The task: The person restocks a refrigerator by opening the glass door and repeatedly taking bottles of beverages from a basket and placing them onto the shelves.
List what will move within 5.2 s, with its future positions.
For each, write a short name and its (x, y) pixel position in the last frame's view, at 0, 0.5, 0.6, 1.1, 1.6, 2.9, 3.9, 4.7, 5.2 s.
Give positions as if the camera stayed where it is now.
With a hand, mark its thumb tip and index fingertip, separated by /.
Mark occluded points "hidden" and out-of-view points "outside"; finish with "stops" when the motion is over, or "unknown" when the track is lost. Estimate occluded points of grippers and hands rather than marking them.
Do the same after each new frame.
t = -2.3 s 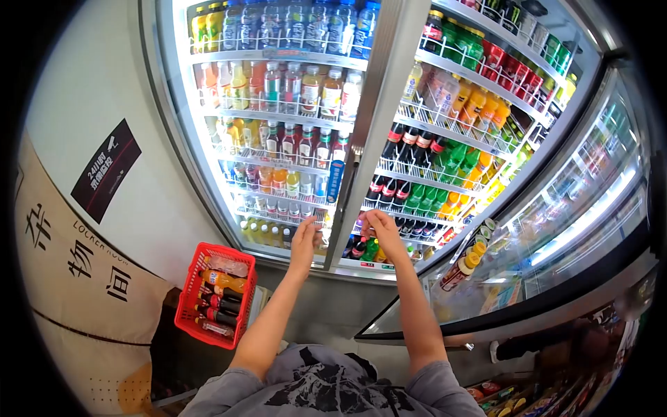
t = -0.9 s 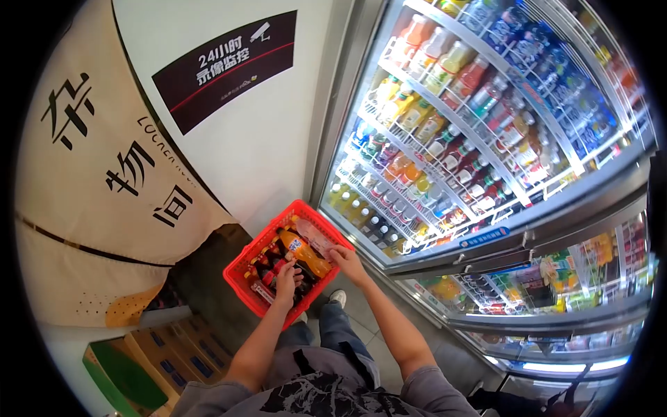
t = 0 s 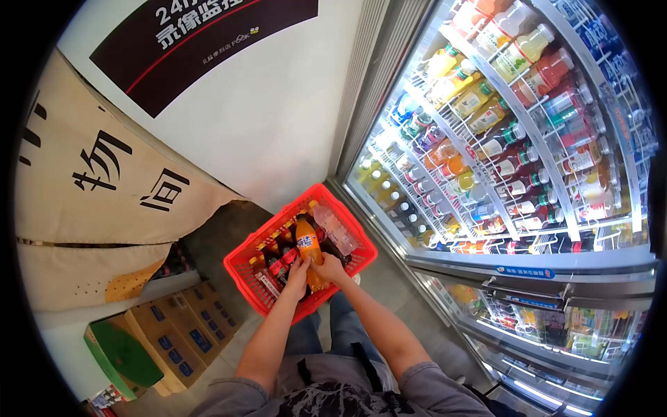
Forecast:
orange Fanta bottle: (310, 250) (349, 256) (378, 267) (503, 324) (539, 332) (528, 325) outside outside (567, 372)
glass refrigerator door: (532, 321) (532, 321) (532, 321) (532, 321) (532, 321) (597, 334) (525, 413) outside outside
left hand: (307, 257)/(309, 254) (348, 278)/(340, 253) (375, 290)/(369, 260) (487, 337)/(496, 309) (526, 345)/(534, 317) (507, 333)/(517, 302) outside/(476, 416) (511, 413)/(517, 403) (552, 368)/(562, 353)
right hand: (307, 264)/(317, 257) (344, 279)/(353, 259) (369, 289)/(381, 268) (482, 342)/(501, 324) (543, 342)/(552, 330) (562, 320)/(547, 323) outside outside (554, 371)/(556, 369)

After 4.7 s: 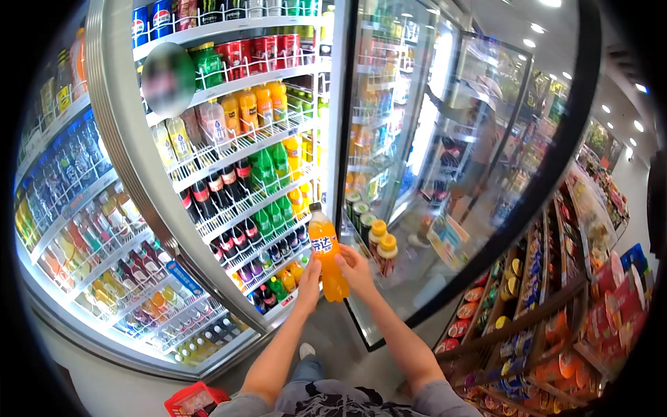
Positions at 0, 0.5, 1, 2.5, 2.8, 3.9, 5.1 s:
orange Fanta bottle: (326, 253) (288, 190) (300, 167) (312, 139) (306, 143) (302, 147) (302, 147)
left hand: (319, 264)/(317, 252) (293, 206)/(283, 193) (301, 185)/(291, 169) (309, 159)/(304, 147) (310, 164)/(302, 154) (295, 198)/(293, 187) (209, 319)/(204, 307)
right hand: (336, 256)/(337, 245) (300, 199)/(303, 192) (307, 182)/(312, 171) (306, 151)/(310, 146) (303, 152)/(312, 146) (299, 188)/(302, 183) (229, 278)/(225, 275)

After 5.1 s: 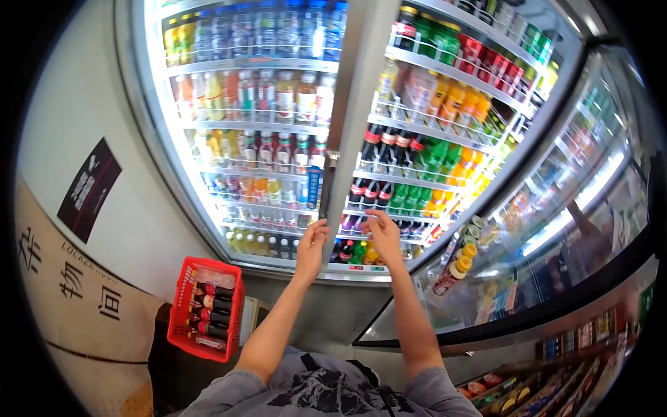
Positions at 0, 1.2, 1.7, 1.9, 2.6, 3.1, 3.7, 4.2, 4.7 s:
clear pale pink drink bottle with yellow cap: (214, 277) (214, 277) (210, 278) (212, 278) (217, 280) (220, 287) (196, 280) (210, 260) (272, 245)
left hand: (322, 234)/(325, 222) (177, 281)/(178, 275) (196, 301)/(197, 297) (208, 297)/(208, 294) (213, 285)/(217, 282) (212, 288)/(217, 286) (194, 281)/(193, 278) (200, 272)/(195, 258) (260, 258)/(259, 244)
right hand: (369, 219)/(366, 213) (202, 255)/(201, 255) (206, 270)/(206, 267) (208, 274)/(206, 270) (214, 282)/(214, 273) (216, 285)/(220, 275) (195, 278)/(193, 275) (206, 273)/(202, 256) (264, 258)/(267, 240)

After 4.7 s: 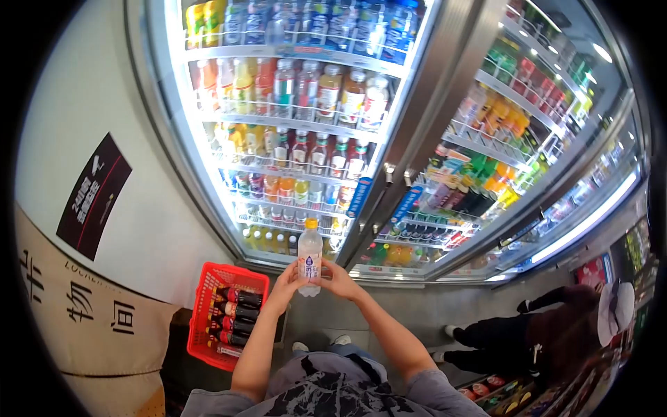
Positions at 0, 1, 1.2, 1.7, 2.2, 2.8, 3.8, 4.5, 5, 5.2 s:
clear pale pink drink bottle with yellow cap: (310, 257) (371, 251) (370, 256) (345, 262) (335, 245) (325, 278) (459, 344) (493, 353) (483, 239) (481, 193)
glass refrigerator door: (479, 167) (497, 156) (497, 156) (498, 156) (490, 156) (495, 157) (535, 250) (599, 243) stops
left hand: (307, 279)/(301, 261) (373, 268)/(369, 251) (372, 274)/(367, 258) (346, 282)/(343, 262) (335, 267)/(336, 248) (324, 297)/(322, 273) (448, 357)/(451, 336) (483, 358)/(485, 346) (476, 252)/(471, 238) (474, 213)/(468, 198)
right hand: (312, 281)/(312, 259) (406, 181)/(397, 196) (407, 180)/(400, 197) (405, 181)/(399, 195) (407, 180)/(396, 195) (410, 185)/(399, 198) (496, 352)/(481, 358) (494, 366)/(502, 355) (486, 253)/(488, 240) (486, 211)/(486, 198)

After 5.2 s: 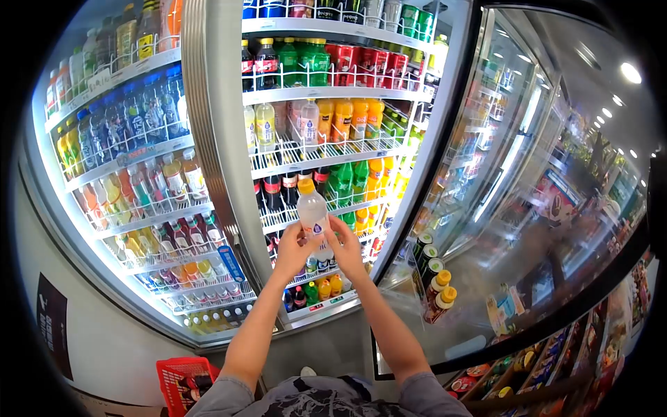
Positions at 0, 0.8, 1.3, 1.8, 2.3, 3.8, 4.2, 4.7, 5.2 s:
clear pale pink drink bottle with yellow cap: (314, 217) (318, 114) (312, 118) (313, 122) stops
left hand: (319, 238)/(311, 225) (317, 132)/(311, 116) (313, 136)/(303, 125) (314, 138)/(302, 124) (314, 175)/(302, 152) (249, 355)/(240, 346) (170, 389)/(164, 383) (133, 412)/(130, 408) outside
right hand: (327, 231)/(328, 216) (322, 129)/(329, 115) (318, 131)/(323, 123) (318, 132)/(323, 130) (322, 164)/(332, 148) (275, 316)/(265, 315) (201, 329)/(202, 335) (153, 355)/(155, 360) (150, 404)/(153, 408)

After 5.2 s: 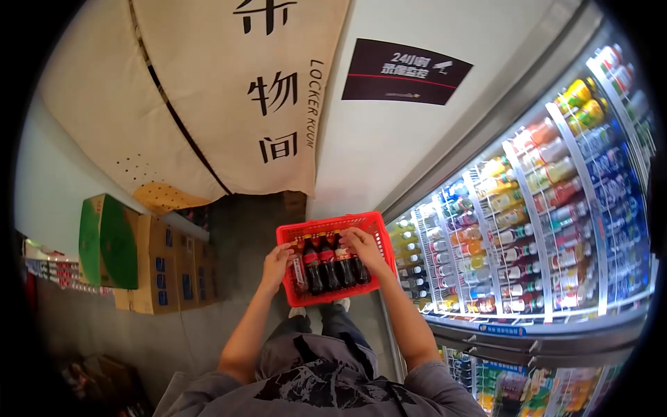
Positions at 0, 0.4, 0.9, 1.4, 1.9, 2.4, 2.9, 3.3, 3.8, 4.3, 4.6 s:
cola bottle with yellow cap: (356, 263) (356, 263) (357, 252) (359, 252) (362, 250) (393, 276) (482, 350) (503, 380) (514, 366) stops
glass refrigerator door: (526, 388) (526, 388) (526, 388) (526, 388) (526, 388) (526, 388) (526, 388) (526, 388) (561, 409) (557, 412) (556, 413)
left hand: (286, 250)/(290, 245) (313, 266)/(312, 259) (352, 268)/(351, 261) (356, 268)/(354, 266) (364, 266)/(359, 261) (386, 301)/(388, 277) (467, 370)/(476, 347) (487, 395)/(500, 374) (498, 382)/(509, 361) (499, 379)/(510, 361) (495, 379)/(505, 362)
right hand: (349, 234)/(341, 234) (361, 242)/(360, 237) (355, 264)/(367, 252) (357, 266)/(367, 255) (358, 270)/(368, 254) (375, 301)/(398, 283) (455, 366)/(479, 354) (500, 389)/(507, 381) (522, 356)/(518, 363) (522, 358)/(509, 372) (516, 379)/(500, 379)

